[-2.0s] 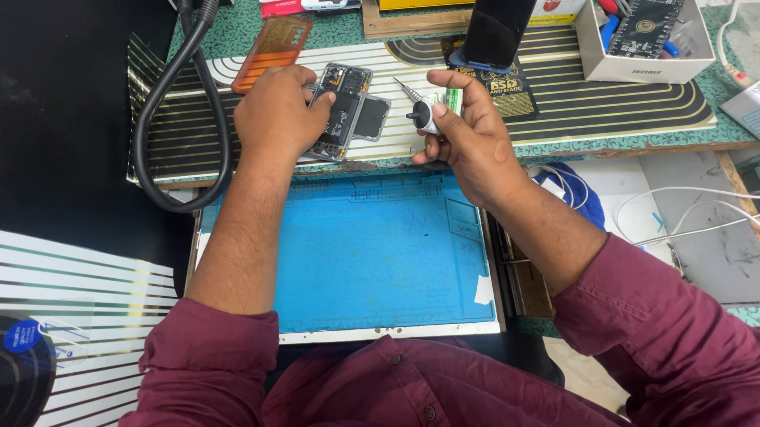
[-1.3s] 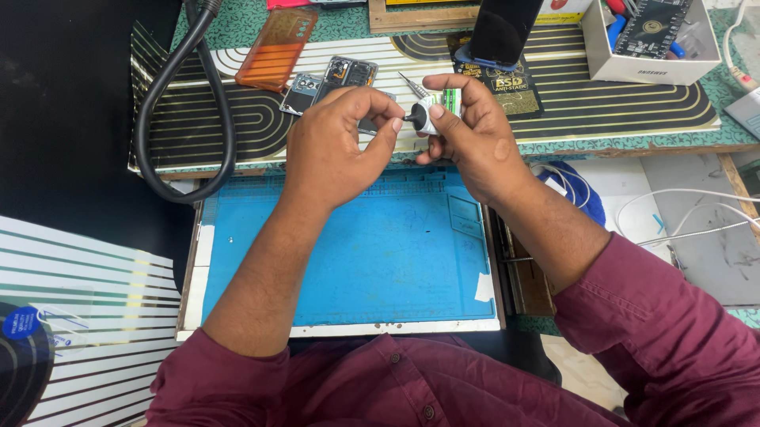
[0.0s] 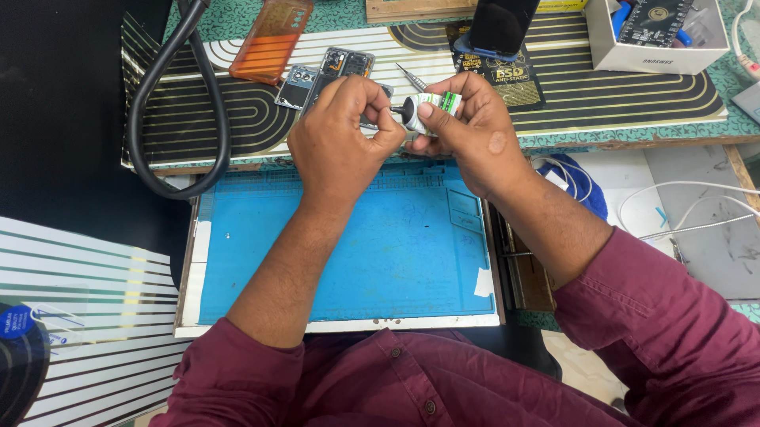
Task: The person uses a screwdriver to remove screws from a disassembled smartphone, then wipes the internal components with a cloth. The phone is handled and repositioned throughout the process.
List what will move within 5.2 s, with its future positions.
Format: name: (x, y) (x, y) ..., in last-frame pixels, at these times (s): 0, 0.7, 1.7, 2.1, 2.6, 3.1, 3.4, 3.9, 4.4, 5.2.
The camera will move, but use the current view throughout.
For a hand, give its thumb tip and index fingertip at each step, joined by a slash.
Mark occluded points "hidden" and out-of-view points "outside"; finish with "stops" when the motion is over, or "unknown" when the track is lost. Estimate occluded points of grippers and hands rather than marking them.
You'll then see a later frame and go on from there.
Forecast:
white and green glue tube with black nozzle: (430, 109) (431, 110) (445, 108) (444, 111) (437, 114) (432, 115) (434, 116) (433, 118) (432, 117) (442, 102)
left hand: (384, 109)/(378, 109) (385, 117)/(378, 111) (371, 134)/(374, 146) (408, 127)/(405, 114) (403, 130)/(393, 128) (389, 116)/(380, 122) (388, 117)/(383, 116) (387, 119)/(379, 119) (385, 120)/(382, 114) (358, 115)/(359, 115)
right hand: (425, 107)/(430, 93) (425, 106)/(432, 92) (444, 94)/(437, 87) (441, 98)/(434, 93) (434, 105)/(431, 95) (423, 121)/(430, 97) (424, 122)/(431, 97) (424, 124)/(430, 102) (424, 124)/(425, 98) (435, 105)/(439, 87)

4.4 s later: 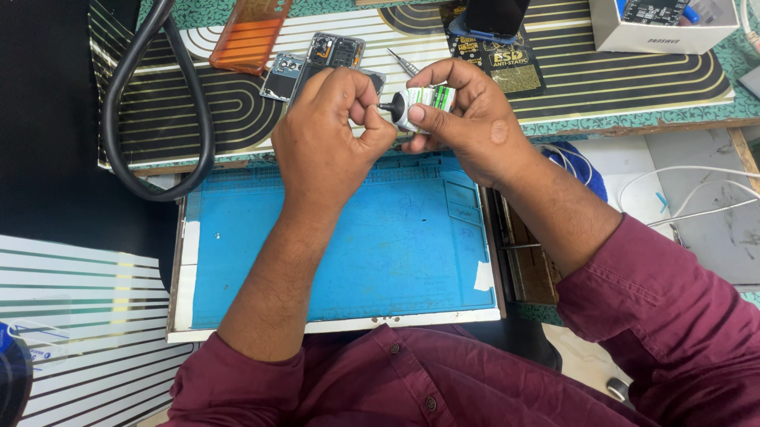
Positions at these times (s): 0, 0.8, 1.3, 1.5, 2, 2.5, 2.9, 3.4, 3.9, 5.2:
opened smartphone with exposed battery: (329, 62) (329, 62) (329, 62) (329, 62) (329, 62) (323, 87) (318, 85) (321, 76) (320, 106) (371, 158)
white and green glue tube with black nozzle: (422, 104) (433, 88) (442, 97) (443, 100) (429, 91) (416, 95) (416, 95) (423, 93) (420, 94) (434, 84)
left hand: (372, 109)/(368, 103) (343, 105)/(343, 105) (391, 172)/(391, 175) (423, 175)/(413, 180) (358, 112)/(355, 109) (348, 104)/(294, 67) (345, 103)/(295, 54) (325, 63)/(314, 28) (303, 108)/(328, 68) (354, 146)/(375, 87)
right hand: (413, 112)/(414, 84) (425, 91)/(428, 72) (447, 87)/(434, 77) (452, 91)/(437, 78) (452, 78)/(426, 66) (418, 105)/(410, 81) (417, 102)/(414, 88) (419, 97)/(411, 81) (422, 100)/(414, 81) (426, 88)/(421, 77)

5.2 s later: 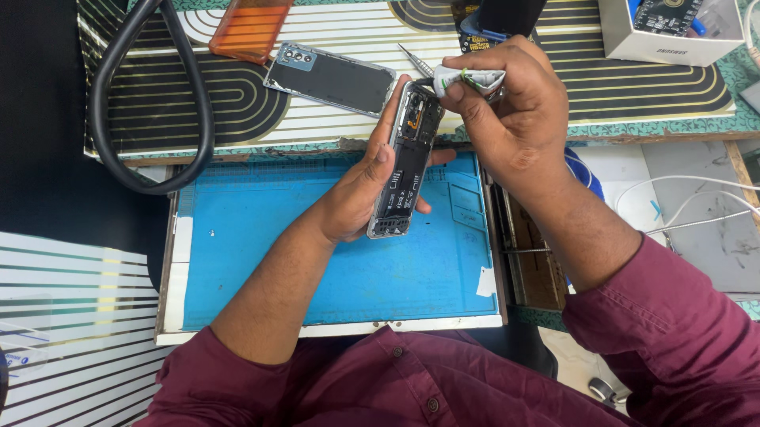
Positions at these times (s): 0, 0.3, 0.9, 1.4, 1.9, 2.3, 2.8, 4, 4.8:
opened smartphone with exposed battery: (407, 159) (403, 159) (402, 159) (404, 157) (402, 157) (401, 158) (400, 159) (395, 157) (391, 154)
white and green glue tube with black nozzle: (465, 83) (460, 85) (456, 87) (456, 85) (454, 88) (450, 99) (445, 104) (431, 124) (420, 146)
left hand: (380, 144)/(396, 81) (380, 146)/(398, 83) (380, 145)/(398, 84) (379, 145)/(397, 84) (379, 146)/(397, 84) (378, 143)/(396, 83) (376, 143)/(396, 82) (363, 137)/(391, 78) (355, 128)/(388, 76)
right hand: (456, 86)/(452, 74) (451, 92)/(449, 77) (448, 93)/(444, 74) (449, 91)/(445, 80) (446, 94)/(444, 85) (441, 103)/(441, 92) (435, 111)/(434, 97) (428, 135)/(421, 116) (419, 158)/(411, 140)

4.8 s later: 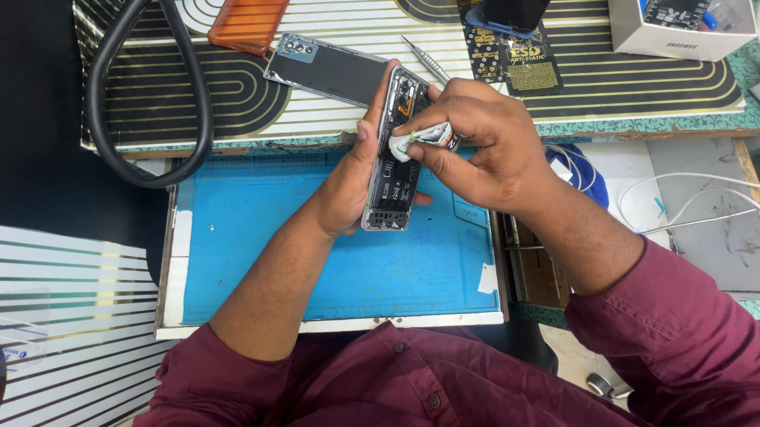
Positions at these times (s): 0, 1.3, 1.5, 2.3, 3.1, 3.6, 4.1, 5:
opened smartphone with exposed battery: (395, 152) (393, 145) (393, 143) (387, 142) (387, 142) (385, 139) (381, 136) (373, 132)
white and green glue tube with black nozzle: (422, 140) (415, 149) (414, 152) (404, 174) (408, 161) (400, 182) (394, 195) (398, 198)
left hand: (355, 122)/(388, 66) (335, 125)/(375, 61) (331, 126)/(375, 63) (320, 119)/(369, 60) (323, 121)/(371, 60) (316, 119)/(364, 58) (314, 119)/(357, 53) (299, 113)/(349, 49)
right hand: (420, 152)/(413, 134) (412, 162)/(400, 144) (410, 167)/(397, 149) (402, 189)/(386, 176) (406, 172)/(390, 154) (402, 193)/(382, 179) (403, 204)/(379, 191) (406, 209)/(381, 200)

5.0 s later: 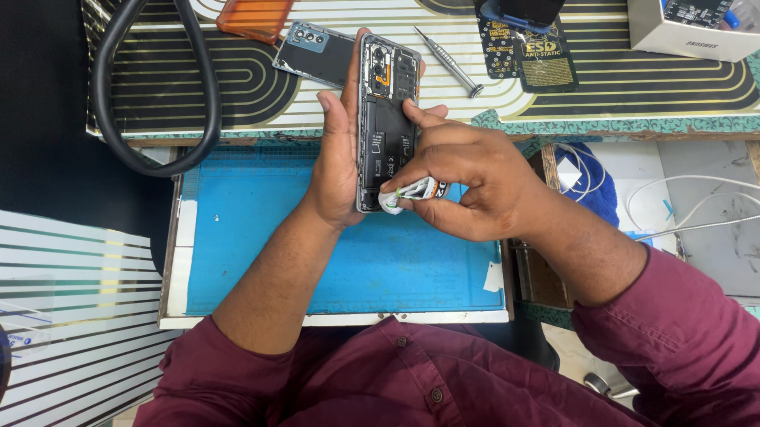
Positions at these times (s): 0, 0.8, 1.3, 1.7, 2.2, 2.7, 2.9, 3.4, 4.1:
opened smartphone with exposed battery: (387, 125) (377, 118) (366, 112) (358, 107) (353, 107) (354, 107) (356, 106) (361, 111) (368, 114)
white and green glue tube with black nozzle: (411, 192) (418, 187) (422, 183) (426, 177) (431, 171) (433, 163) (435, 160) (438, 152) (449, 135)
left hand: (314, 102)/(365, 38) (294, 91)/(360, 39) (279, 83)/(351, 32) (265, 84)/(341, 28) (258, 79)/(347, 25) (260, 78)/(348, 26) (263, 83)/(358, 39) (271, 91)/(352, 46) (272, 80)/(362, 30)
right hand: (418, 204)/(394, 193) (426, 193)/(401, 186) (428, 192)/(405, 183) (433, 186)/(407, 176) (433, 182)/(413, 169) (438, 173)/(418, 161) (431, 171)/(416, 157) (434, 165)/(420, 147) (442, 144)/(435, 131)

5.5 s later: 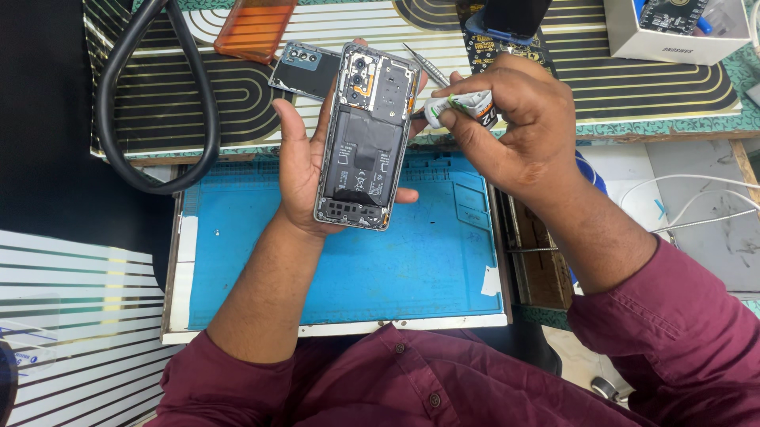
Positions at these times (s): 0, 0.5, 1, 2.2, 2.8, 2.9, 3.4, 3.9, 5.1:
opened smartphone with exposed battery: (366, 139) (369, 142) (373, 144) (400, 162) (403, 166) (401, 164) (393, 158) (385, 151) (396, 171)
white and green glue tube with black nozzle: (460, 108) (470, 95) (484, 81) (481, 83) (476, 86) (478, 85) (478, 85) (486, 82) (499, 63)
left hand: (275, 102)/(356, 63) (271, 99)/(361, 52) (276, 100)/(365, 53) (324, 119)/(405, 79) (333, 127)/(411, 84) (327, 125)/(406, 81) (313, 122)/(394, 74) (294, 117)/(375, 64) (316, 143)/(431, 100)
right hand: (447, 115)/(453, 105) (457, 103)/(460, 92) (472, 88)/(475, 77) (471, 89)/(470, 77) (464, 90)/(466, 79) (465, 89)/(466, 80) (468, 92)/(468, 79) (477, 85)/(476, 79) (496, 72)/(495, 54)

